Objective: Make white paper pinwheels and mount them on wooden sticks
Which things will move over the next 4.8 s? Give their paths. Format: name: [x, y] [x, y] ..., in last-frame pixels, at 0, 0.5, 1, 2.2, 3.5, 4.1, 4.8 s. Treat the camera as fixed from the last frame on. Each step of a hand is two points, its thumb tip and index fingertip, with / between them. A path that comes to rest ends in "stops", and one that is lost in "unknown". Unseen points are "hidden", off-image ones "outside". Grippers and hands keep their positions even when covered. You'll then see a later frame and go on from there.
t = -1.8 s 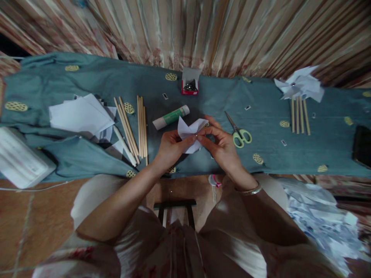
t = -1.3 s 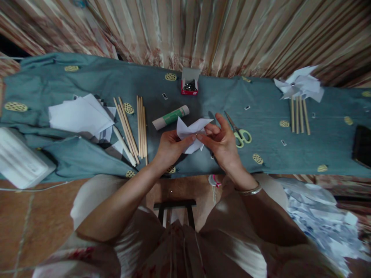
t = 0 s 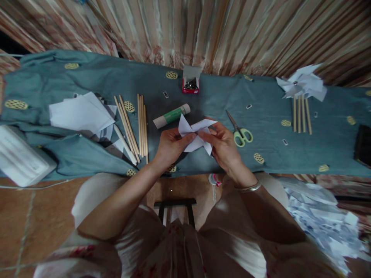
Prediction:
white paper pinwheel: [196, 134] [197, 134] [195, 135] [197, 131] [207, 134] [200, 173] [193, 167]
wooden stick: [143, 126] [143, 126] [143, 126] hidden [138, 108] [193, 186] [188, 181]
left hand: [200, 134]/[195, 137] [200, 135]/[195, 135] [199, 135]/[193, 134] [161, 115]/[163, 113] [145, 115]/[143, 112] [199, 179]/[197, 182] [192, 178]/[192, 179]
right hand: [198, 133]/[202, 122] [198, 134]/[202, 124] [196, 136]/[198, 128] [199, 132]/[201, 130] [211, 135]/[210, 133] [203, 173]/[202, 173] [200, 165]/[195, 164]

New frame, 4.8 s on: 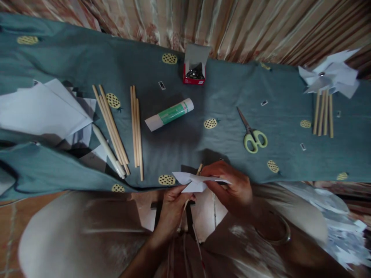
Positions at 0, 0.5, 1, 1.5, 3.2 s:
white paper pinwheel: [197, 181] [197, 179] [197, 178] [197, 179] [194, 165]
wooden stick: [190, 193] [190, 194] [190, 195] [190, 195] [192, 208]
left hand: [194, 190]/[195, 191] [193, 193]/[193, 193] [193, 193]/[192, 189] [193, 193]/[191, 189] [200, 200]/[195, 190]
right hand: [206, 178]/[200, 179] [206, 178]/[199, 177] [206, 178]/[200, 175] [206, 178]/[200, 177] [195, 168]/[195, 165]

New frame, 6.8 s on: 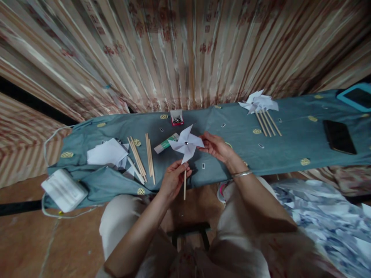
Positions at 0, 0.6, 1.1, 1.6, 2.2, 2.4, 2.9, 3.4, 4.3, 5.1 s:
white paper pinwheel: [186, 144] [186, 132] [188, 132] [188, 133] [190, 126] [189, 126] [188, 126] [188, 125] [190, 127] [187, 125]
wooden stick: [185, 172] [186, 157] [185, 157] [184, 157] [184, 151] [183, 150] stops
left hand: [191, 164]/[186, 163] [190, 150]/[187, 149] [189, 151]/[186, 149] [189, 151]/[186, 149] [187, 147]/[184, 148] [186, 147]/[183, 148] stops
right hand: [200, 133]/[199, 140] [198, 132]/[197, 136] [189, 142]/[191, 140] [184, 147]/[188, 144] [195, 132]/[195, 135] [196, 130]/[196, 135] [197, 128]/[194, 137] [192, 134]/[192, 142] [205, 123]/[206, 127] [195, 132]/[198, 136]

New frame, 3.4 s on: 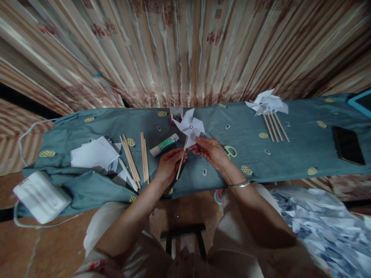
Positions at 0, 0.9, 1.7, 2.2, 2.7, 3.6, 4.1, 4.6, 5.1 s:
right hand: [195, 139]/[194, 146] [211, 126]/[211, 129] [198, 136]/[201, 139] [193, 139]/[195, 142] [192, 141]/[192, 146] [208, 127]/[209, 129] [204, 131]/[206, 132] [199, 135]/[201, 139] [192, 140]/[196, 146]

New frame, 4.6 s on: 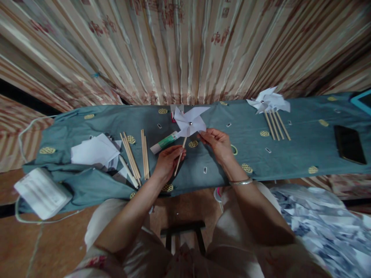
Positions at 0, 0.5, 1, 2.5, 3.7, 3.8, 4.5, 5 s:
white paper pinwheel: [190, 124] [190, 123] [191, 123] [197, 128] [201, 130] [202, 131] [200, 137] [205, 144]
wooden stick: [182, 150] [182, 149] [182, 149] [186, 152] [187, 157] [187, 157] [192, 157] [186, 151]
left hand: [186, 148]/[182, 148] [186, 147]/[182, 147] [187, 147]/[182, 147] [190, 152]/[186, 151] [192, 155]/[189, 155] [192, 156]/[189, 155] [196, 160]/[191, 159] [187, 157]/[184, 156]
right hand: [200, 133]/[202, 137] [193, 138]/[197, 144] [197, 134]/[194, 143] [213, 123]/[210, 132] [214, 125]/[208, 131] [212, 127]/[208, 131] [216, 119]/[204, 134] [209, 130]/[212, 140]

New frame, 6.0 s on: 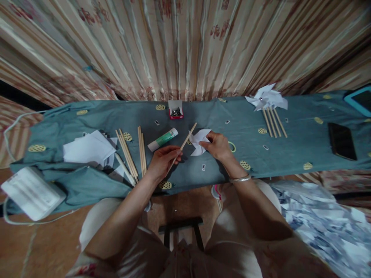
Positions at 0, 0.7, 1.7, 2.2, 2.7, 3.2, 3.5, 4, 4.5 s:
white paper pinwheel: [201, 141] [209, 156] [219, 159] [219, 157] [211, 147] [198, 156] [189, 166] stops
wooden stick: [181, 148] [182, 149] [197, 164] [196, 165] [192, 167] [185, 186] [183, 202] stops
left hand: [184, 151]/[180, 150] [185, 152]/[182, 150] [198, 167]/[195, 173] [198, 168]/[195, 173] [198, 168]/[197, 166] [193, 183]/[189, 177] [190, 197]/[185, 190] [190, 199]/[187, 193] [188, 200]/[187, 199]
right hand: [200, 143]/[200, 141] [215, 155]/[208, 152] [225, 158]/[222, 150] [226, 156]/[221, 149] [216, 149]/[216, 146] [198, 156]/[197, 152] [187, 168]/[188, 165] [191, 169]/[190, 164] [190, 169]/[191, 165]

